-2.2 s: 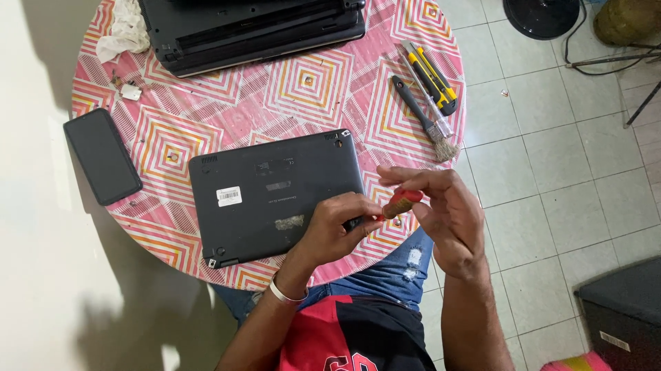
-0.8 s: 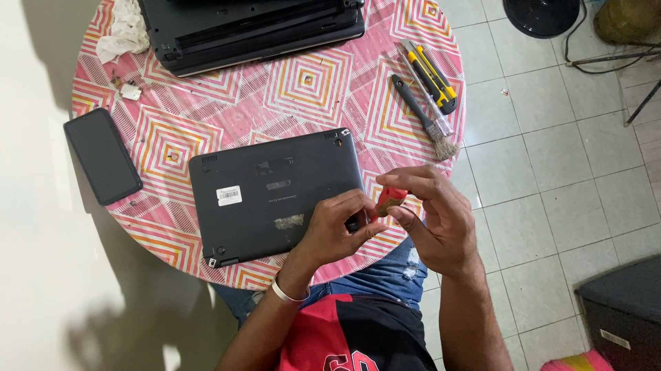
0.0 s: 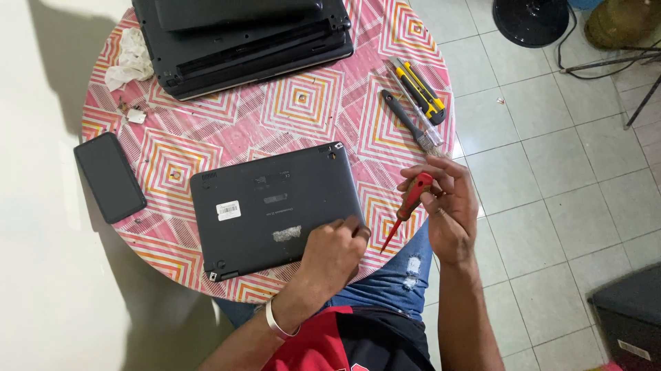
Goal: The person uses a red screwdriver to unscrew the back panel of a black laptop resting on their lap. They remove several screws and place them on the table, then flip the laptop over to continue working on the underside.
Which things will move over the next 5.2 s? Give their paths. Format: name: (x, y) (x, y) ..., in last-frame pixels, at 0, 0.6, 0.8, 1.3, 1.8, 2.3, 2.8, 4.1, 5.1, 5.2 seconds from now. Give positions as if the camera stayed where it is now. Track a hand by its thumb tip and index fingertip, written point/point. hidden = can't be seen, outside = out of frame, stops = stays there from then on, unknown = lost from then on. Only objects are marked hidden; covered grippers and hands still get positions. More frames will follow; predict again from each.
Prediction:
red screwdriver: (407, 209) (386, 216) (386, 216) (389, 219) (387, 222) (384, 224) (382, 224) (380, 223) (384, 214) (390, 206)
left hand: (362, 244)/(367, 236) (368, 238)/(360, 241) (365, 234)/(360, 243) (364, 229)/(361, 235) (195, 183)/(192, 188) (151, 181)/(148, 168) (128, 184)/(122, 171) (129, 153)/(127, 143) (319, 169)/(326, 145) (320, 177)/(330, 155)
right hand: (430, 193)/(432, 160) (397, 193)/(397, 166) (397, 189)/(397, 165) (405, 189)/(402, 166) (400, 190)/(400, 167) (397, 192)/(397, 169) (392, 193)/(393, 171) (392, 192)/(392, 172) (401, 185)/(402, 162) (406, 179)/(409, 157)

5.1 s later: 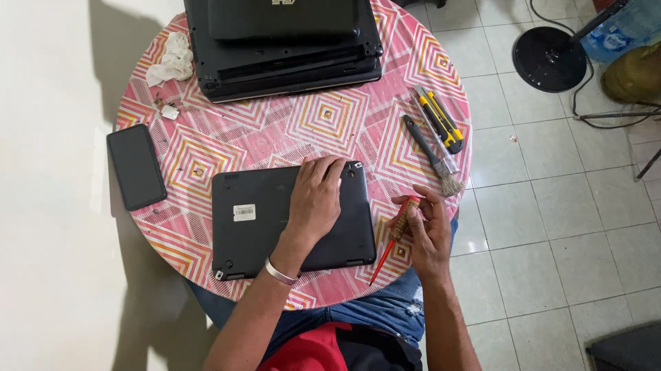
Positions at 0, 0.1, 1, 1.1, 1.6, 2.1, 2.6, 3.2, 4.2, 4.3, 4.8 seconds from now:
red screwdriver: (396, 234) (403, 227) (396, 185) (394, 185) (394, 184) (382, 183) (379, 200) (392, 186) (382, 179) (382, 178) (390, 183)
black laptop with white sticker: (290, 220) (289, 226) (290, 239) stops
left hand: (336, 183)/(346, 162) (337, 191)/(349, 171) (368, 196)/(382, 194) (369, 197)/(380, 194) (371, 197)/(381, 194) (372, 198)/(378, 194) (380, 203)/(383, 198) (381, 201)/(384, 192) (381, 201)/(378, 193) (382, 200)/(377, 194) (380, 201)/(380, 198)
right hand: (415, 208)/(418, 186) (421, 203)/(426, 182) (410, 184)/(414, 157) (407, 184)/(411, 157) (408, 183)/(406, 157) (387, 173)/(376, 163) (401, 169)/(400, 206) (392, 173)/(369, 164) (377, 174)/(378, 154) (385, 174)/(380, 156) (383, 187)/(383, 171)

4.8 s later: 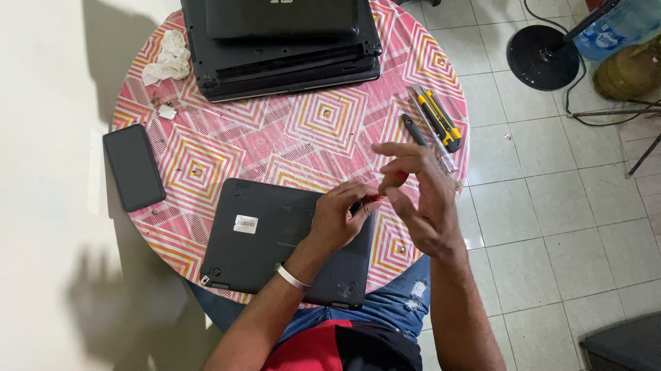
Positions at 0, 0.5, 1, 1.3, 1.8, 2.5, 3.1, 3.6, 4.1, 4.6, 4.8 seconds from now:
red screwdriver: (389, 183) (385, 189) (395, 183) (388, 189) (387, 193) (399, 190) (436, 188) (440, 214) (431, 217) stops
left hand: (379, 202)/(379, 198) (380, 202)/(377, 198) (382, 206)/(377, 201) (369, 213)/(381, 202) (379, 204)/(377, 202) (380, 210)/(377, 202) (374, 210)/(371, 211) (356, 205)/(364, 203) (367, 194)/(367, 198) (368, 201)/(368, 198) (366, 201)/(367, 197)
right hand: (384, 188)/(383, 172) (375, 186)/(384, 176) (379, 183)/(400, 146) (393, 190)/(388, 165) (388, 185)/(391, 172) (390, 180)/(404, 154) (476, 174)/(490, 171) (475, 198)/(476, 202) (469, 199)/(470, 201) stops

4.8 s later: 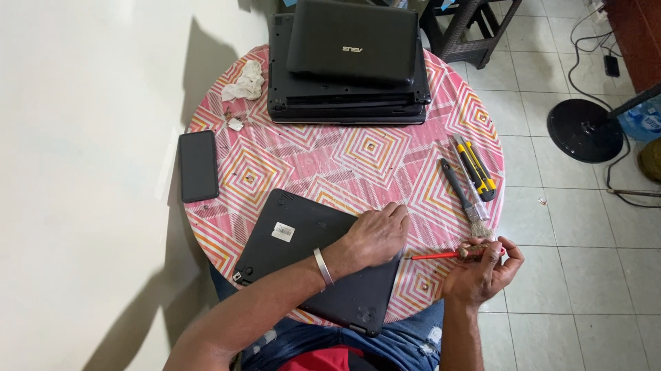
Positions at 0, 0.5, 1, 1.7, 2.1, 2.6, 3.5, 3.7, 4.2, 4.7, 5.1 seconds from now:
red screwdriver: (458, 254) (459, 255) (458, 256) (457, 254) (455, 253) (453, 250) (413, 248) (422, 238) (436, 249) (426, 250) (415, 244)
black laptop with white sticker: (317, 258) (320, 259) (319, 258) (321, 262) (321, 262) (321, 262) (344, 256) stops
left hand: (398, 229)/(400, 226) (406, 225)/(402, 225) (408, 228)/(403, 227) (300, 181)/(294, 181) (226, 175)/(229, 173) (221, 206)/(223, 200) (275, 245)/(269, 242) (271, 247)/(272, 240) (388, 242)/(398, 244) (384, 243)/(396, 247) (393, 246)/(406, 246)
right hand: (500, 242)/(501, 242) (500, 242)/(501, 244) (500, 242)/(501, 244) (498, 241)/(500, 244) (493, 238)/(497, 241) (494, 240)/(495, 242) (435, 230)/(449, 218) (452, 230)/(470, 215) (445, 252)/(467, 233) (432, 250)/(443, 231) (416, 247)/(415, 223)

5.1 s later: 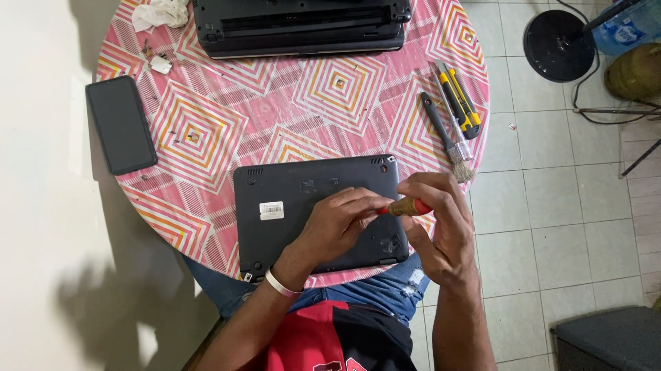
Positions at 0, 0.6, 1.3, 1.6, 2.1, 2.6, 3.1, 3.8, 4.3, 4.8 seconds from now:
red screwdriver: (400, 207) (391, 203) (375, 217) (377, 207) (393, 193) (402, 199) (394, 212) (403, 201) (406, 208) (399, 209)
black laptop with white sticker: (320, 217) (321, 219) (318, 218) (323, 218) (324, 223) (328, 229) stops
left hand: (374, 208)/(388, 207) (385, 211)/(382, 207) (387, 213)/(384, 221) (382, 214)/(377, 217) (386, 208)/(386, 204) (386, 216)/(379, 215) (394, 219)/(384, 216) (392, 220)/(384, 215) (390, 220)/(387, 213) (394, 221)/(372, 220)
right hand: (403, 215)/(401, 186) (402, 196)/(380, 201) (400, 214)/(380, 218) (383, 184)/(367, 171) (405, 204)/(392, 198) (405, 201)/(396, 184) (407, 205)/(407, 188) (415, 203)/(422, 171) (425, 215)/(401, 191) (406, 211)/(409, 192)

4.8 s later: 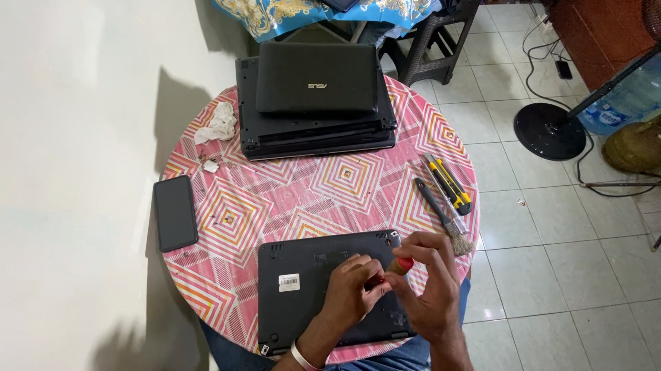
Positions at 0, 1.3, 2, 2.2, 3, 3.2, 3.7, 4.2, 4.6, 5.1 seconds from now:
red screwdriver: (395, 269) (403, 263) (406, 262) (409, 260) (401, 259) (404, 264) (401, 252) (401, 267) (400, 261) (408, 256)
left hand: (396, 284)/(375, 282) (392, 279)/(386, 274) (365, 257)/(378, 256) (370, 263)/(383, 261) (397, 270)/(397, 270) (395, 273)/(388, 269) (394, 272)/(391, 266) (400, 272)/(399, 269) (406, 273)/(396, 272) (405, 273)/(397, 266)
right hand: (394, 265)/(396, 251) (394, 260)/(397, 237) (406, 255)/(411, 241) (419, 258)/(408, 243) (415, 258)/(401, 241) (390, 262)/(402, 246) (398, 253)/(400, 230) (400, 267)/(389, 248) (397, 258)/(399, 243) (399, 246)/(406, 227)

